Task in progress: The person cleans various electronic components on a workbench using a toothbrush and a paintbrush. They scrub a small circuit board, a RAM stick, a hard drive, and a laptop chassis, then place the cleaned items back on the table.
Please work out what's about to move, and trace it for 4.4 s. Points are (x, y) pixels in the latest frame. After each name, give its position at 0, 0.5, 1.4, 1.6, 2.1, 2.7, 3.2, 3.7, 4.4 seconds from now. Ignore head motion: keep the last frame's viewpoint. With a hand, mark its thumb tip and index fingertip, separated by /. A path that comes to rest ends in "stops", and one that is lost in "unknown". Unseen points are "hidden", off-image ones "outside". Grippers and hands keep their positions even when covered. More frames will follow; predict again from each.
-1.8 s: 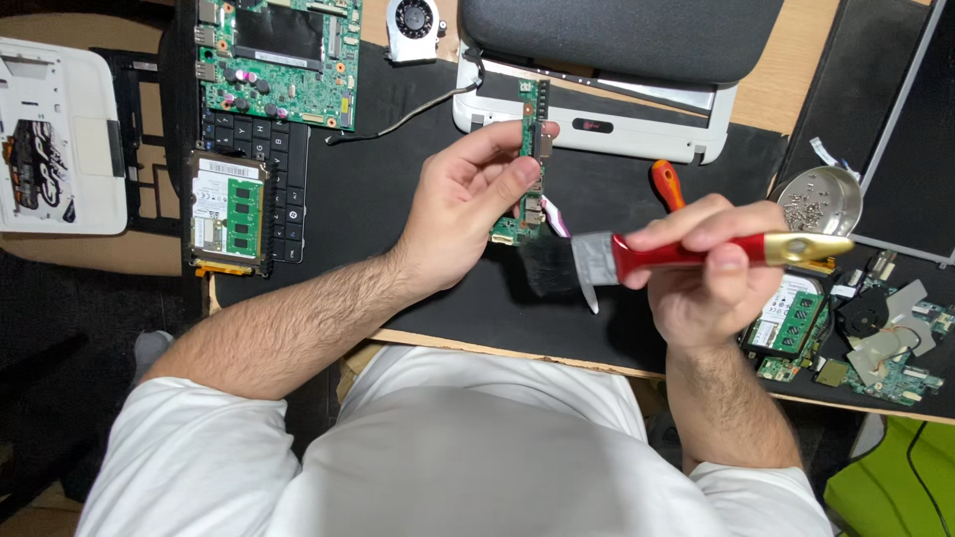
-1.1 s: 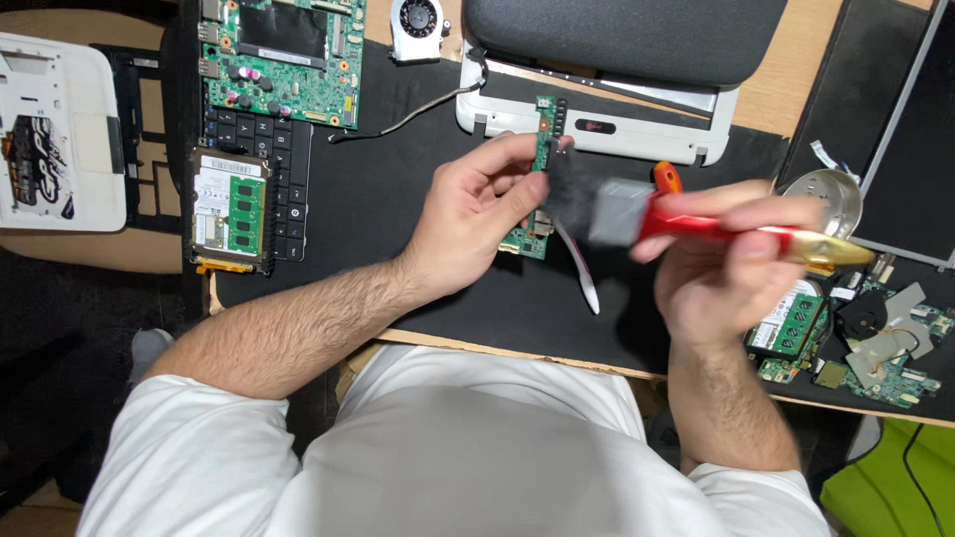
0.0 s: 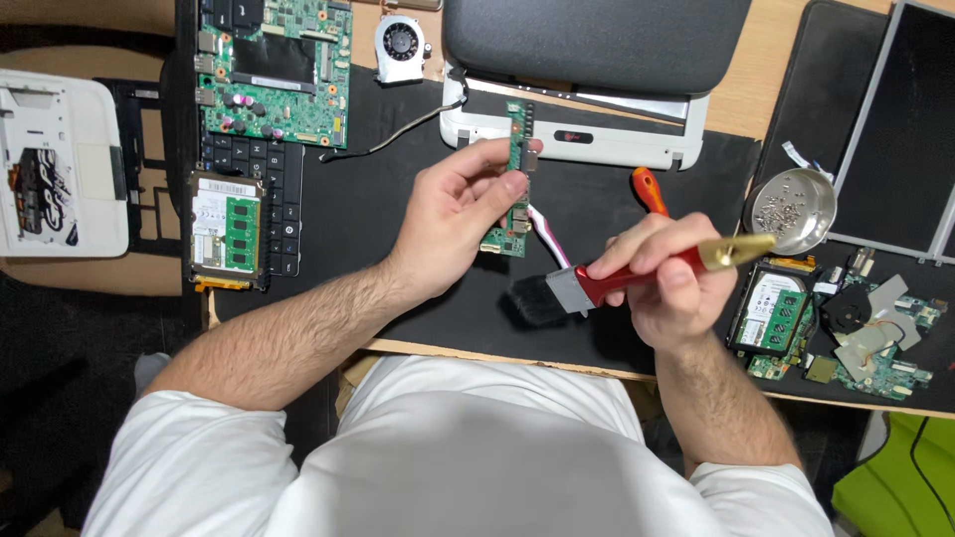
red-handled paintbrush: (619, 277) (740, 208) (734, 194) stops
small L-shaped green circuit board: (518, 179) (526, 203) (565, 251) (561, 251) (553, 222) (378, 118) (330, 126) (325, 134) (359, 133)
thin grey cable with white connectors: (398, 131) (398, 131) (398, 131) (398, 131) (398, 131) (398, 131) (398, 131) (387, 233) (484, 301)
left hand: (520, 175)/(533, 149) (532, 201)/(543, 180) (564, 260)/(558, 237) (562, 260)/(558, 241) (524, 286)/(512, 265) (360, 201)/(350, 171) (309, 208)/(300, 178) (303, 216)/(293, 176) (333, 195)/(324, 177)
right hand: (674, 255)/(644, 268) (726, 265)/(733, 256) (570, 291)/(603, 281) (564, 289)/(603, 261) (563, 258)/(601, 242) (505, 273)/(493, 252) (405, 183)/(418, 187) (411, 184)/(427, 208) (502, 267)/(490, 273)

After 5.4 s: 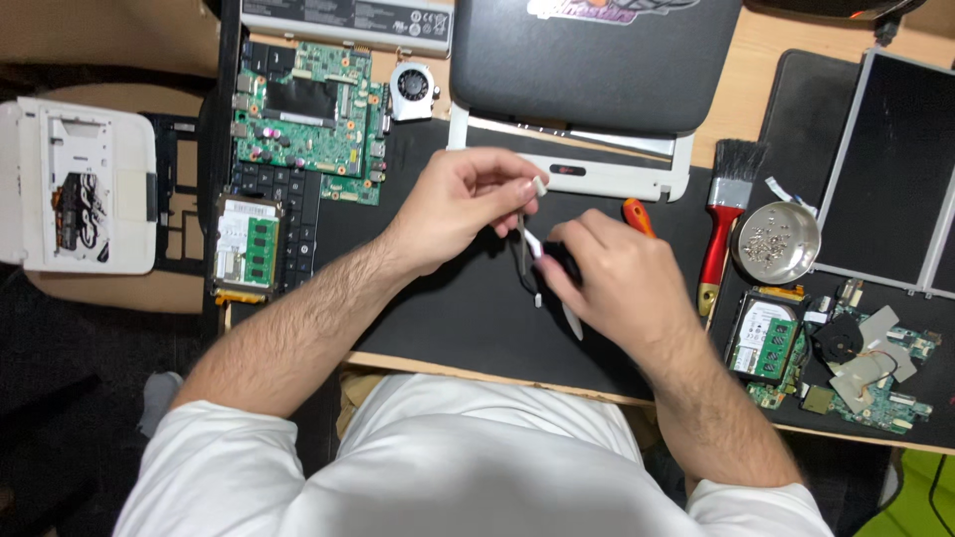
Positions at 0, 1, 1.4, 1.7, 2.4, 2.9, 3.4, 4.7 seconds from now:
thin grey cable with white connectors: (521, 243) (476, 236) (469, 223) (466, 221) (474, 235) (470, 227) (501, 219) (487, 227)
white and pink toothbrush: (539, 254) (524, 214) (511, 211) (506, 210) (518, 204) (526, 212) (532, 205) (521, 215)
left hand: (535, 187)/(545, 175) (510, 173)/(519, 156) (499, 165)/(510, 151) (495, 162)/(504, 151) (515, 187)/(520, 173) (504, 177)/(509, 162) (515, 185)/(518, 154) (503, 176)/(501, 156)
right hand: (547, 257)/(558, 242) (552, 242)/(554, 212) (544, 239)/(544, 215) (539, 236)/(536, 222) (544, 229)/(541, 220) (550, 239)/(552, 219) (555, 231)/(556, 212) (543, 241)/(542, 223)

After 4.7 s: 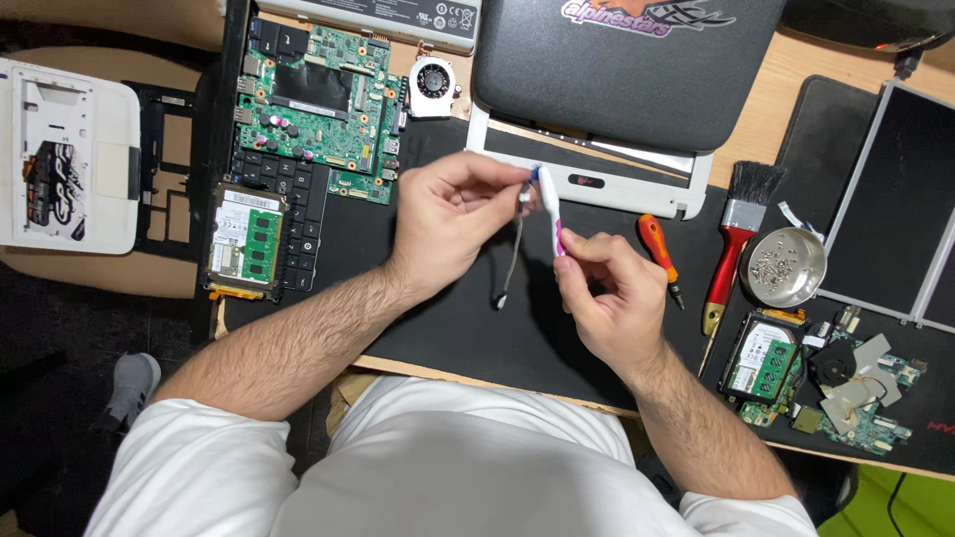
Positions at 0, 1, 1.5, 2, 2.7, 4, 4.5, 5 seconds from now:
thin grey cable with white connectors: (516, 245) (515, 242) (501, 232) (515, 242) (500, 228) (508, 156) (463, 108) (474, 112)
white and pink toothbrush: (558, 239) (557, 238) (546, 240) (553, 242) (554, 271) (620, 244) (565, 245) (557, 240)
left hand: (527, 187)/(526, 165) (534, 200)/(533, 179) (516, 182)/(517, 162) (527, 191)/(529, 168) (514, 168)/(511, 153) (554, 230)/(560, 209) (525, 188)/(528, 172) (522, 179)/(523, 166)
right hand: (562, 256)/(563, 237) (560, 256)/(562, 240) (549, 261)/(550, 248) (554, 263)/(556, 247) (498, 299)/(505, 274) (619, 245)/(577, 253) (571, 255)/(579, 236) (563, 256)/(566, 240)

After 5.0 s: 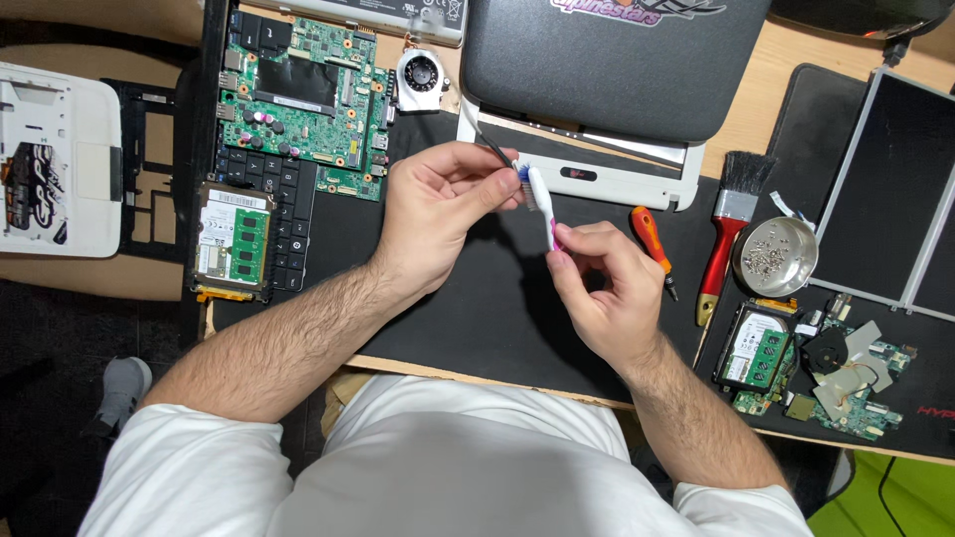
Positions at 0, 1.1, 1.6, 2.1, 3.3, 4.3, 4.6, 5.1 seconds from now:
thin grey cable with white connectors: (464, 104) (481, 96) (484, 91) (489, 84) (494, 95) (448, 95) (469, 89) (485, 88)
left hand: (514, 173)/(515, 160) (527, 189)/(521, 175) (523, 185)/(518, 170) (525, 183)/(521, 173) (537, 206)/(532, 196) (514, 175)/(516, 162) (515, 177)/(516, 165) (535, 202)/(529, 190)

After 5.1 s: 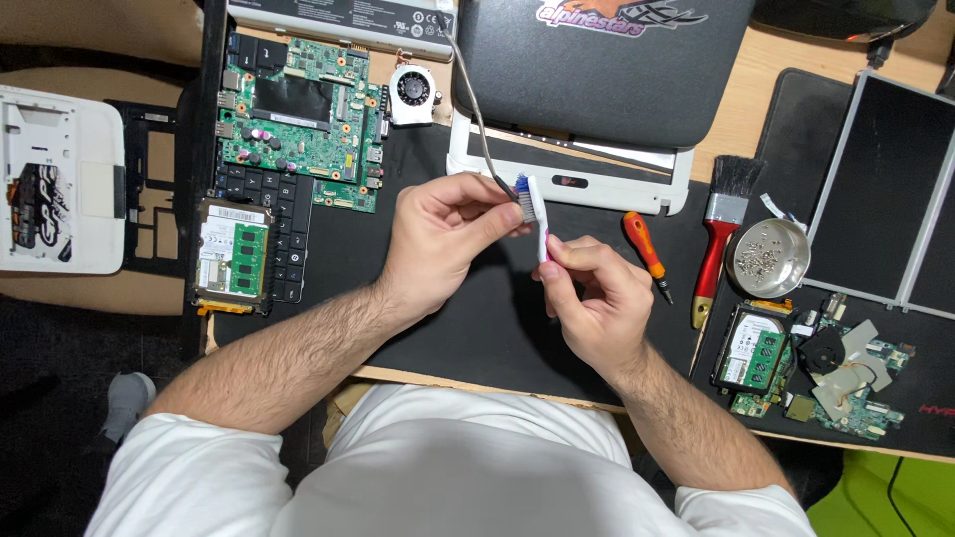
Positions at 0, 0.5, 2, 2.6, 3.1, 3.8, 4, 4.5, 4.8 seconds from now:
thin grey cable with white connectors: (473, 101) (454, 111) (445, 109) (450, 104) (452, 103) (496, 91) (499, 90) (479, 92) (476, 99)
left hand: (525, 210)/(519, 199) (506, 190)/(505, 180) (512, 195)/(510, 185) (510, 190)/(506, 177) (509, 190)/(504, 176) (506, 188)/(507, 172) (518, 198)/(518, 183) stops

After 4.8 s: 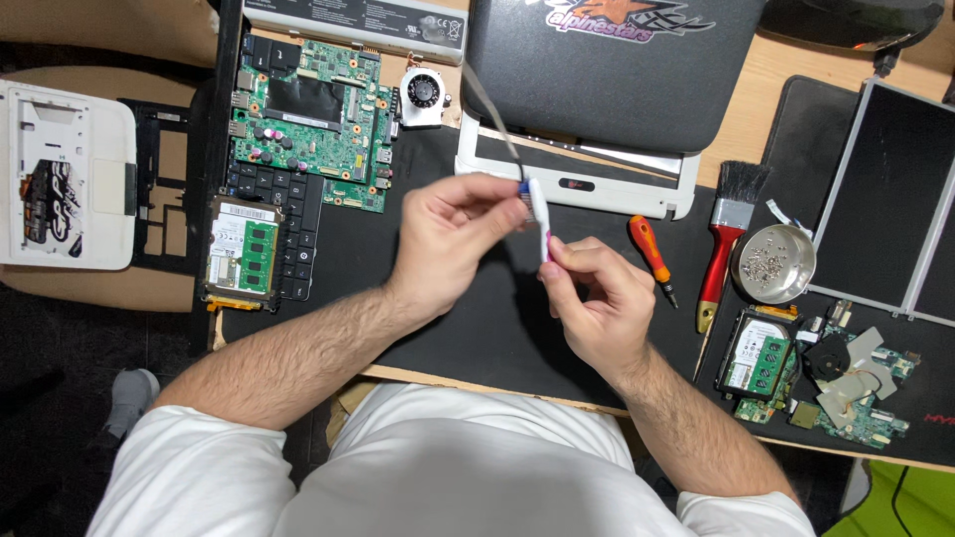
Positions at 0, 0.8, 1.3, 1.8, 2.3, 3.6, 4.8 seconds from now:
thin grey cable with white connectors: (486, 101) (475, 104) (518, 126) (453, 114) (506, 113) (490, 110) (423, 162)
white and pink toothbrush: (545, 246) (546, 245) (550, 244) (541, 248) (551, 245) (552, 246) (523, 266)
left hand: (526, 205)/(522, 186) (522, 203)/(517, 186) (536, 218)/(531, 203) (513, 191)/(509, 180) (537, 220)/(533, 211) (536, 221)/(535, 217) (398, 225)/(390, 227)
right hand: (550, 261)/(549, 251) (550, 259)/(551, 251) (555, 258)/(556, 248) (544, 262)/(544, 254) (558, 260)/(556, 251) (557, 260)/(557, 251) (521, 283)/(531, 249)

